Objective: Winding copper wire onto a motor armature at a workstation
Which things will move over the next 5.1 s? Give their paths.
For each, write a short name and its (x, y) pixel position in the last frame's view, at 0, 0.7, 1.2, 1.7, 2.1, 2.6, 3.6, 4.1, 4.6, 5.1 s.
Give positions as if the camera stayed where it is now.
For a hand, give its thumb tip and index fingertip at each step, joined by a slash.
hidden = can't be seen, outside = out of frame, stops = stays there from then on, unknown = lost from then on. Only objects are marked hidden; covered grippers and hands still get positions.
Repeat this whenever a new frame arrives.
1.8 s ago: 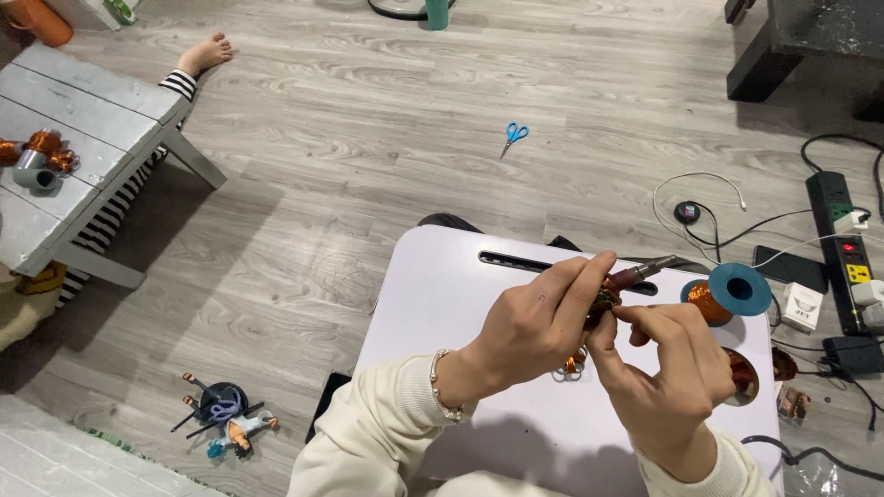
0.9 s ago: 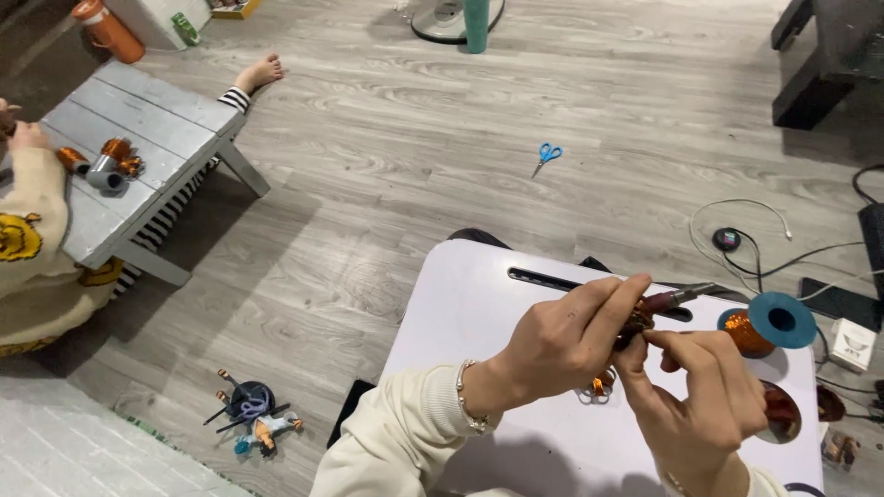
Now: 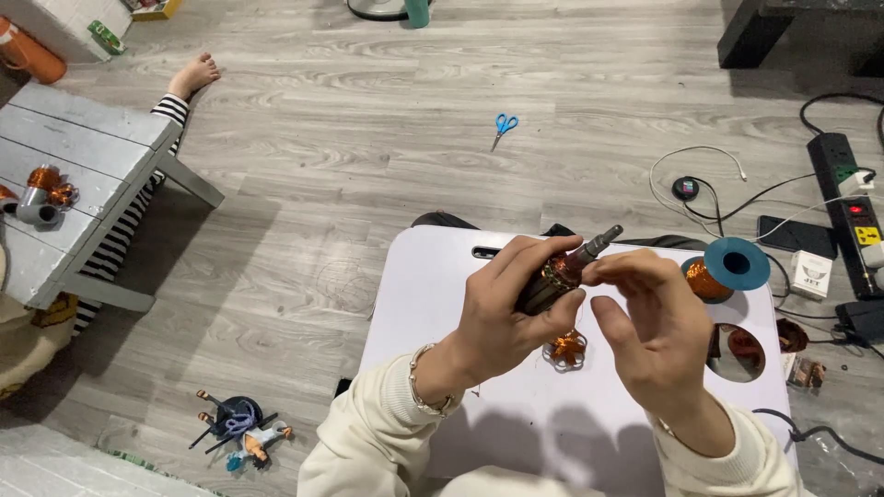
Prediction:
copper-wound motor armature with steel shaft: (555, 277) (563, 282) (569, 285) (566, 291) (559, 293) (559, 295) (567, 286) (559, 289) (564, 292) (564, 295)
left hand: (579, 298)/(574, 241) (563, 295)/(587, 250) (560, 299)/(592, 240) (559, 299)/(595, 253) (562, 307)/(590, 269) (561, 316)/(590, 283) (551, 283)/(590, 243) (558, 302)/(588, 263) (569, 303)/(602, 256) (565, 312)/(602, 279)
right hand: (598, 306)/(605, 268) (584, 306)/(594, 301) (581, 310)/(599, 299) (579, 304)/(589, 305) (577, 307)/(587, 311) (577, 309)/(583, 310) (586, 296)/(591, 299) (577, 299)/(583, 303) (580, 300)/(590, 305) (570, 308)/(583, 309)

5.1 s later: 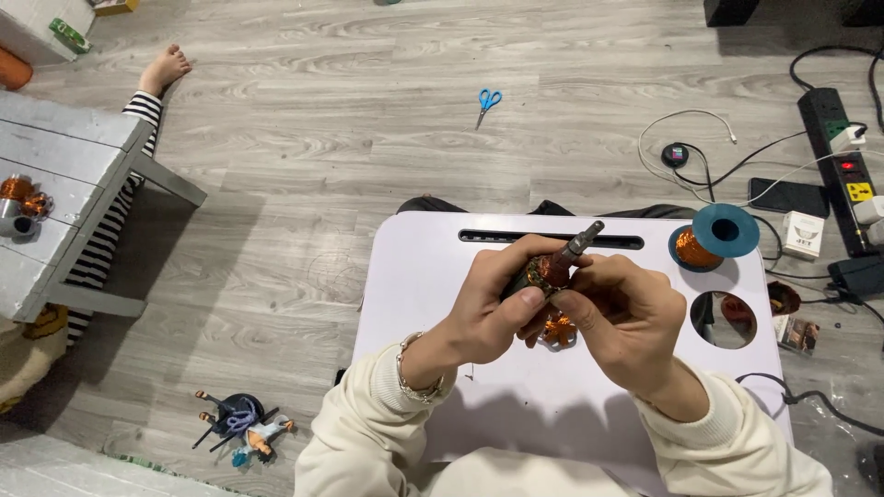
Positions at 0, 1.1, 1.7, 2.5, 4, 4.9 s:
copper-wound motor armature with steel shaft: (543, 276) (548, 261) (548, 259) (550, 266) (546, 276) (542, 286)
left hand: (543, 294)/(581, 257) (541, 282)/(558, 245) (530, 260)/(564, 229) (535, 263)/(566, 230) (522, 264)/(565, 242) (552, 303)/(576, 265)
right hand: (551, 289)/(564, 289) (562, 286)/(566, 278) (559, 273)/(562, 295) (566, 277)/(563, 293) (565, 284)/(564, 299) (561, 293)/(559, 306)

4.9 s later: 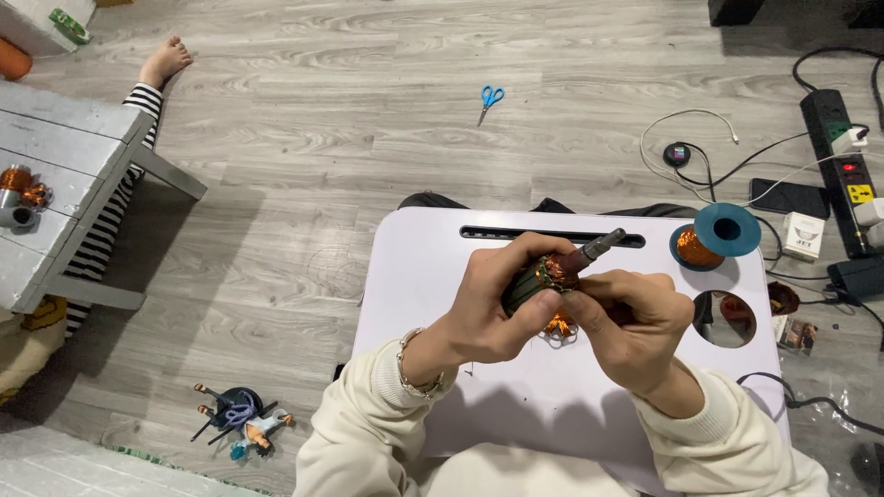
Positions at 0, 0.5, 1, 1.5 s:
copper-wound motor armature with steel shaft: (547, 279) (551, 275) (561, 265) (550, 270)
left hand: (557, 295)/(582, 257) (542, 283)/(579, 265) (551, 275)/(578, 208) (533, 273)/(568, 230)

